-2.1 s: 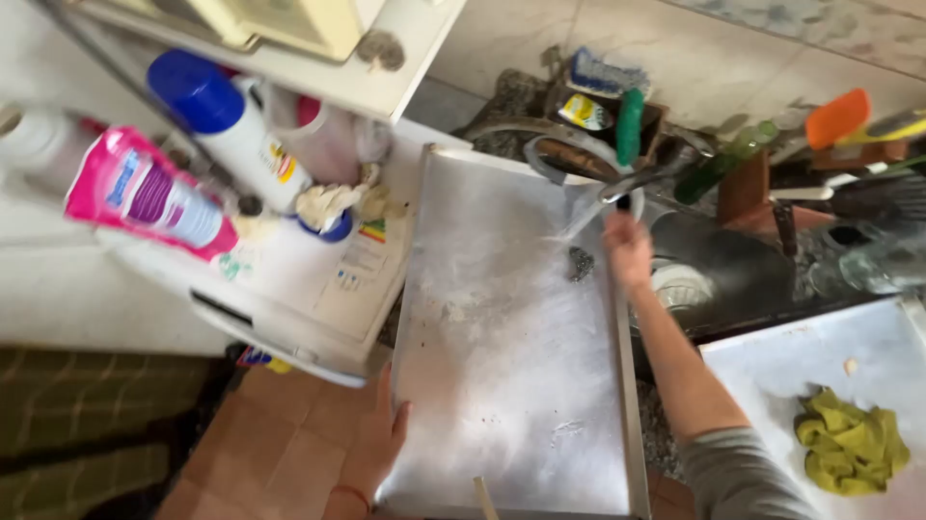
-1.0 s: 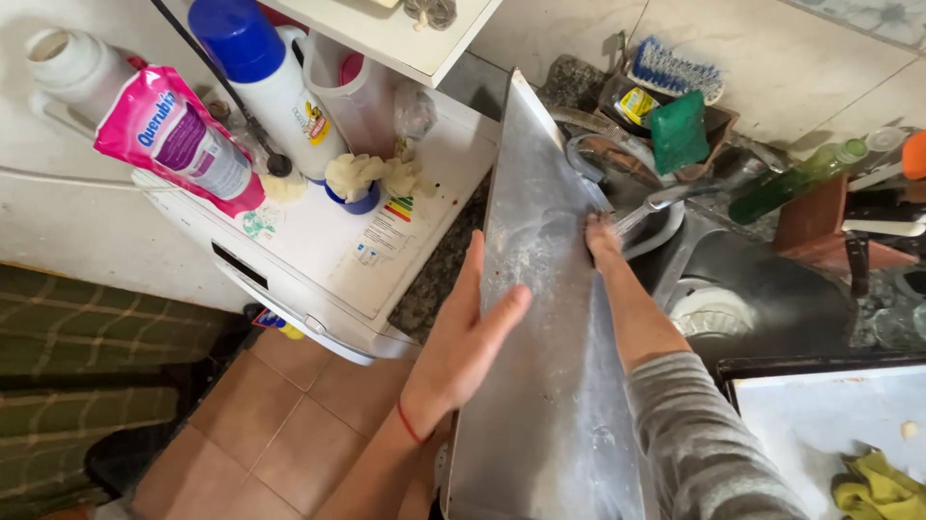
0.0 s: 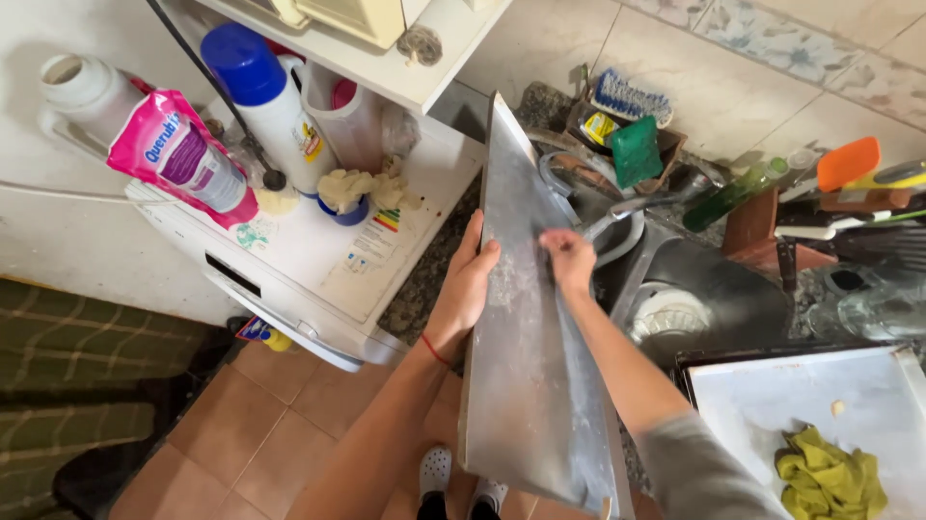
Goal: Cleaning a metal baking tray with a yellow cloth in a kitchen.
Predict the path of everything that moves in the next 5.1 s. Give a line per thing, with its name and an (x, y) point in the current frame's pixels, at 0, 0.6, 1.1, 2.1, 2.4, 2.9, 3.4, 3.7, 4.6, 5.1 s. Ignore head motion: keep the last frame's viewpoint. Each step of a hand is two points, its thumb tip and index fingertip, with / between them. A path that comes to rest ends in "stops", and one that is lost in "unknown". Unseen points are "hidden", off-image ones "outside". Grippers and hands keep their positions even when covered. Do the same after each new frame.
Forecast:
metal baking tray: (532, 318) (526, 311) (525, 307) (530, 293) (539, 297) (537, 297) (533, 285) stops
steel wool scrubber: (550, 243) (517, 225) (494, 171) (521, 297) (578, 281) (571, 281) (549, 388) (594, 323) (592, 328) (616, 394)
left hand: (493, 244)/(485, 214) (492, 209)/(485, 189) (478, 194)/(483, 180) (488, 237)/(483, 188) (489, 240)/(487, 191) (489, 238)/(484, 191) (487, 235)/(483, 190) (487, 235)/(483, 190) (485, 240)/(482, 190) (479, 244)/(476, 194)
right hand: (538, 241)/(542, 235) (518, 226)/(521, 219) (490, 168)/(494, 157) (528, 301)/(529, 290) (572, 278)/(574, 273) (567, 277)/(569, 274) (545, 387)/(548, 372) (591, 323)/(593, 322) (592, 328)/(592, 323) (617, 391)/(614, 388)

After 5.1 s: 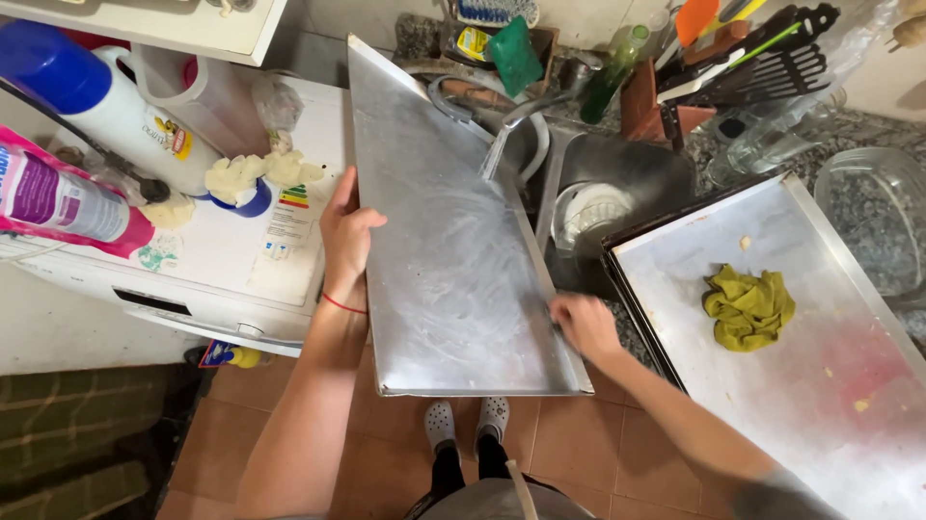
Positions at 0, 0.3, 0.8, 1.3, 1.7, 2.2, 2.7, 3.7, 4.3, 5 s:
steel wool scrubber: (558, 313) (549, 303) (499, 369) (510, 365) (525, 333) (528, 338) (527, 336) (508, 204) (483, 247) (473, 243)
right hand: (557, 310)/(554, 308) (551, 302)/(547, 298) (502, 366)/(502, 354) (515, 355)/(512, 348) (528, 320)/(520, 316) (532, 326)/(534, 318) (529, 324)/(531, 316) (507, 205)/(503, 200) (488, 245)/(484, 236) (470, 232)/(465, 223)

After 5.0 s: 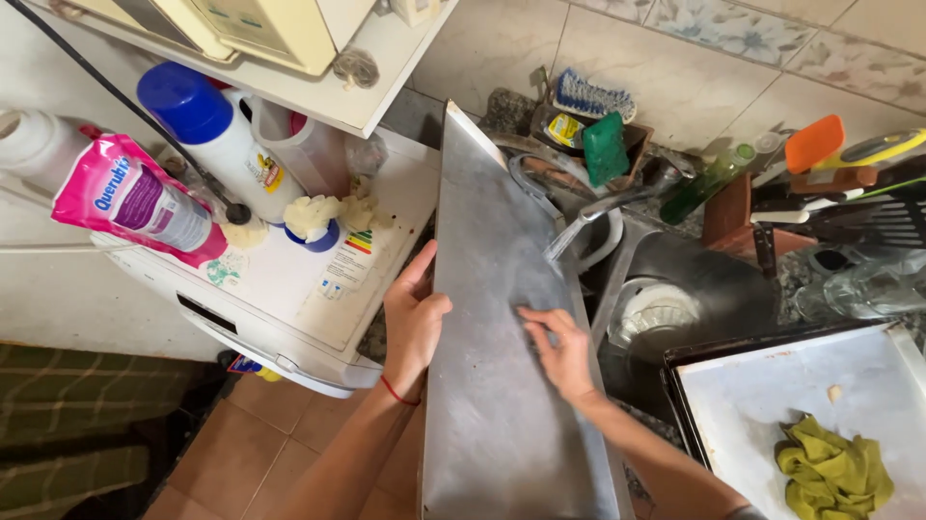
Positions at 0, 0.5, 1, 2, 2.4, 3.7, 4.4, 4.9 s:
steel wool scrubber: (532, 321) (547, 302) (508, 262) (454, 157) (461, 235) (520, 251) (527, 215) (490, 278)
left hand: (443, 300)/(439, 241) (448, 303)/(441, 243) (450, 301)/(440, 248) (450, 301)/(443, 247) (449, 312)/(438, 257) (465, 281)/(451, 233) (457, 279)/(445, 226) (473, 246)/(460, 223)
right hand: (531, 309)/(529, 298) (544, 296)/(544, 287) (510, 256)/(512, 247) (453, 149)/(448, 146) (455, 229)/(452, 217) (515, 244)/(517, 231) (522, 206)/(526, 199) (472, 280)/(471, 263)

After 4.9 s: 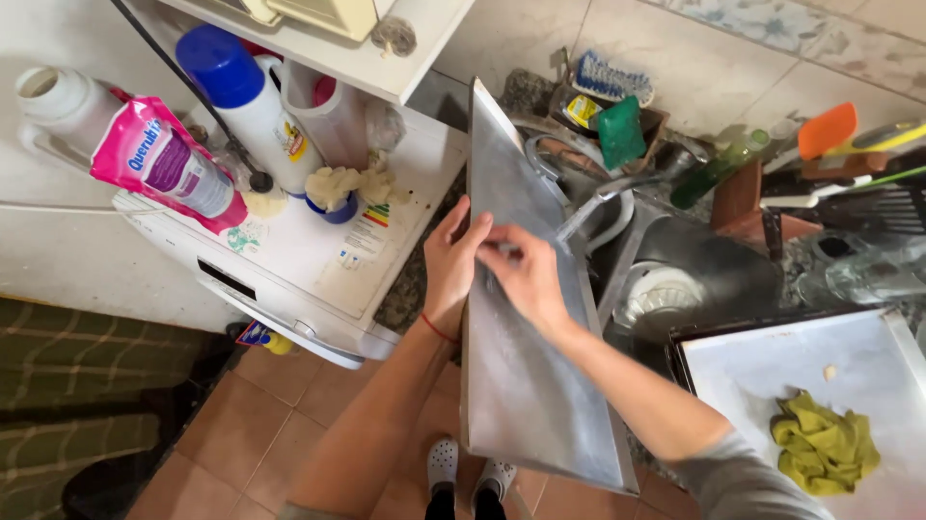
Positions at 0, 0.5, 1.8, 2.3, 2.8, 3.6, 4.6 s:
metal baking tray: (528, 311) (528, 307) (533, 294) (537, 289) (531, 295) (517, 301) (521, 304)
steel wool scrubber: (501, 251) (560, 335) (596, 315) (672, 436) hidden hidden hidden
yellow cloth: (823, 443) (823, 443) (823, 443) (823, 443) (799, 396) (560, 233) (484, 212)
left hand: (484, 221)/(472, 200) (482, 244)/(480, 193) (476, 234)/(472, 187) (480, 239)/(477, 189) (472, 240)/(469, 190) (462, 250)/(456, 200) (449, 308)/(441, 244)
right hand: (483, 252)/(483, 236) (552, 337)/(550, 323) (594, 311)/(594, 300) (679, 419)/(685, 402) (828, 388)/(848, 384) (550, 222)/(556, 222) (462, 172)/(456, 157)

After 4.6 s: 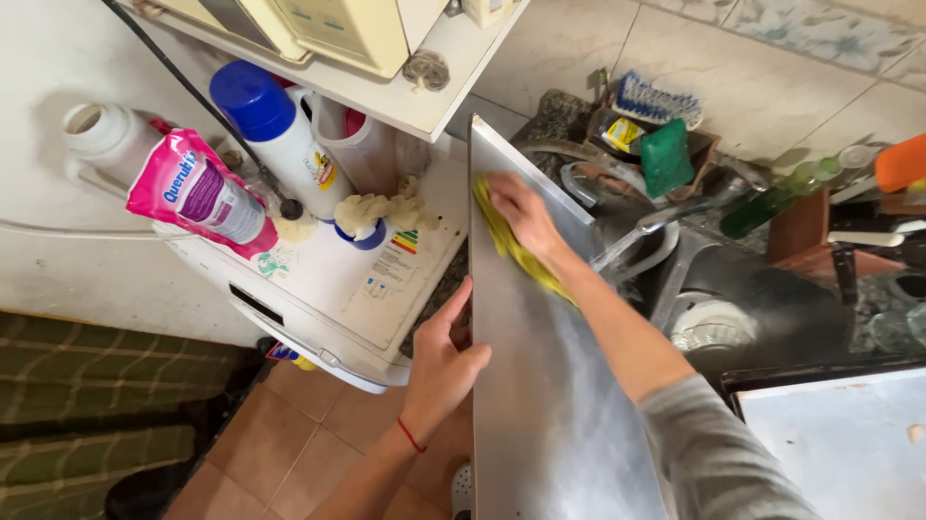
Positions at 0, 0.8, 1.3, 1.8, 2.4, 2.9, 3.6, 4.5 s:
metal baking tray: (553, 347) (525, 355) (531, 370) (548, 393) (552, 350) (544, 342) (545, 351) (547, 335)
yellow cloth: (514, 238) (606, 303) (530, 212) (508, 237) (506, 377) (577, 419) (527, 252) (610, 430)
left hand: (476, 347)/(469, 278) (448, 345)/(447, 281) (461, 340)/(461, 279) (483, 323)/(480, 269) (496, 256)/(484, 218) (496, 262)/(478, 222) (484, 259)/(473, 226) (493, 257)/(475, 231)
right hand: (492, 198)/(487, 182) (595, 271)/(593, 260) (515, 198)/(515, 182) (492, 237)/(489, 219) (500, 436)/(485, 431) (602, 516)/outside (516, 272)/(505, 256) outside

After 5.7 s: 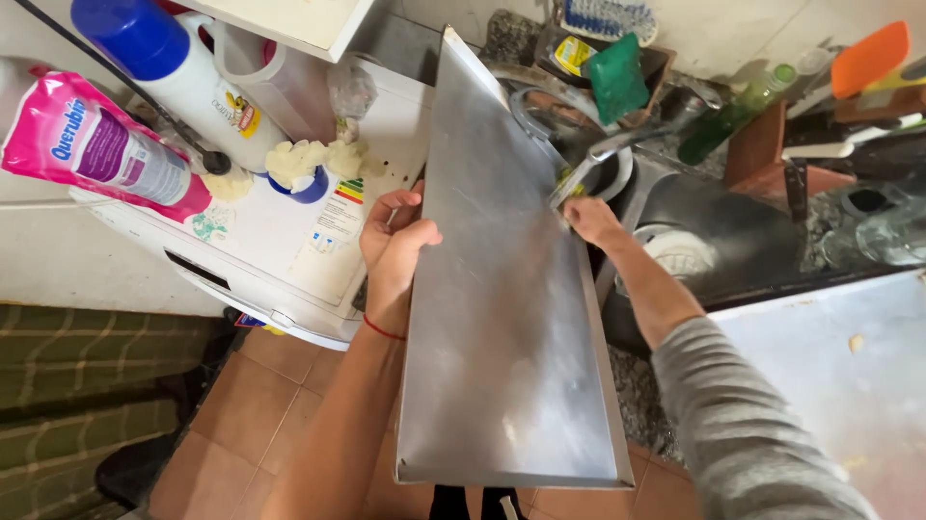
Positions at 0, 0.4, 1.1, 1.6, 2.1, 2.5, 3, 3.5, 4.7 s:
metal baking tray: (499, 282) (503, 284) (507, 298) (512, 301) (509, 297) (512, 297) (513, 296) (506, 298) (508, 276)
yellow cloth: (567, 195) (544, 189) (553, 192) (489, 302) (568, 362) (601, 360) (592, 267) (586, 217) (568, 231)
left hand: (428, 230)/(412, 203) (430, 232)/(415, 203) (435, 235)/(420, 207) (442, 227)/(422, 194) (446, 229)/(417, 203) (445, 233)/(421, 206) (442, 239)/(419, 211) (435, 239)/(416, 211) (448, 254)/(454, 215)
right hand: (566, 217)/(564, 218) (508, 176)/(505, 179) (517, 189)/(515, 178) (477, 386)/(446, 364) (582, 467)/(576, 476) (635, 466)/(631, 476) (606, 319)/(608, 325) (573, 235)/(571, 226) (564, 210)/(582, 204)

